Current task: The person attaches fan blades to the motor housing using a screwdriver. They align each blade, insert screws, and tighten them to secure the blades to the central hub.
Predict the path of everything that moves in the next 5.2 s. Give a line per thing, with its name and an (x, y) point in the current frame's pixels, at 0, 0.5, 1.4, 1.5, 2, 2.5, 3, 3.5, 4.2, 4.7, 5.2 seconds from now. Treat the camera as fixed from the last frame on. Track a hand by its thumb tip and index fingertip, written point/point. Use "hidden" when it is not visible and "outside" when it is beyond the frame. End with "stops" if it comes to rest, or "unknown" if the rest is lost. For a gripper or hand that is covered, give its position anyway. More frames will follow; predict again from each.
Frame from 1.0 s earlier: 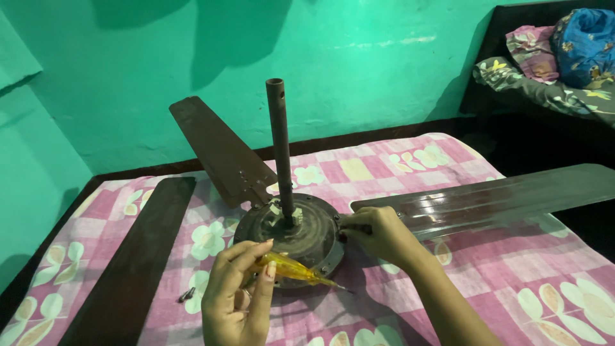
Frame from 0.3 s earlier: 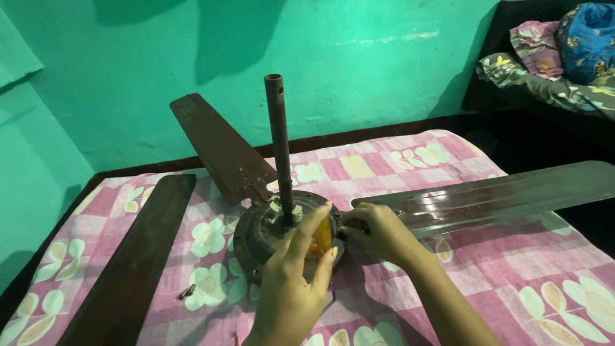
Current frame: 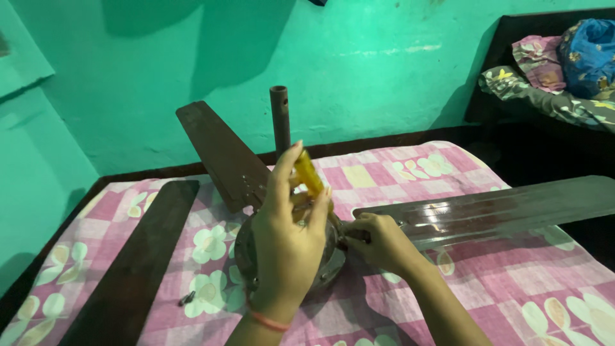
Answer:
yellow-handled screwdriver: (313, 183) (336, 172) (360, 167) (361, 160) (359, 161) (350, 162) (352, 167) (354, 161) (356, 154) (362, 142) (354, 154)
left hand: (326, 192)/(299, 148) (348, 173)/(333, 126) (368, 172)/(361, 128) (367, 166)/(363, 118) (365, 165)/(362, 114) (359, 160)/(356, 114) (358, 159)/(357, 119) (363, 160)/(357, 115) (367, 155)/(364, 116) (366, 152)/(358, 113) (365, 148)/(348, 119)

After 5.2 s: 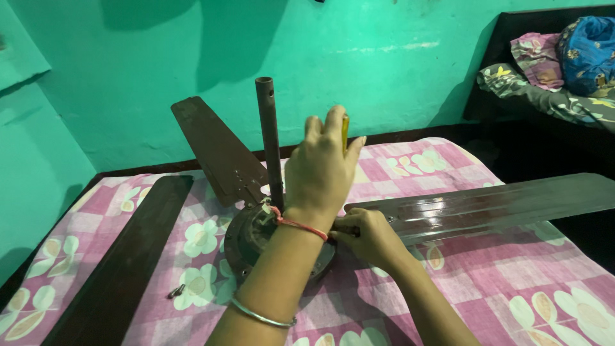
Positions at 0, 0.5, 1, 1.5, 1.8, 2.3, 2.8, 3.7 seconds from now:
left hand: (355, 142)/(338, 113) (350, 142)/(335, 105) (358, 143)/(352, 102) (356, 147)/(356, 107) (358, 148)/(355, 108) (357, 151)/(352, 106) (361, 139)/(351, 112) (358, 147)/(355, 104)

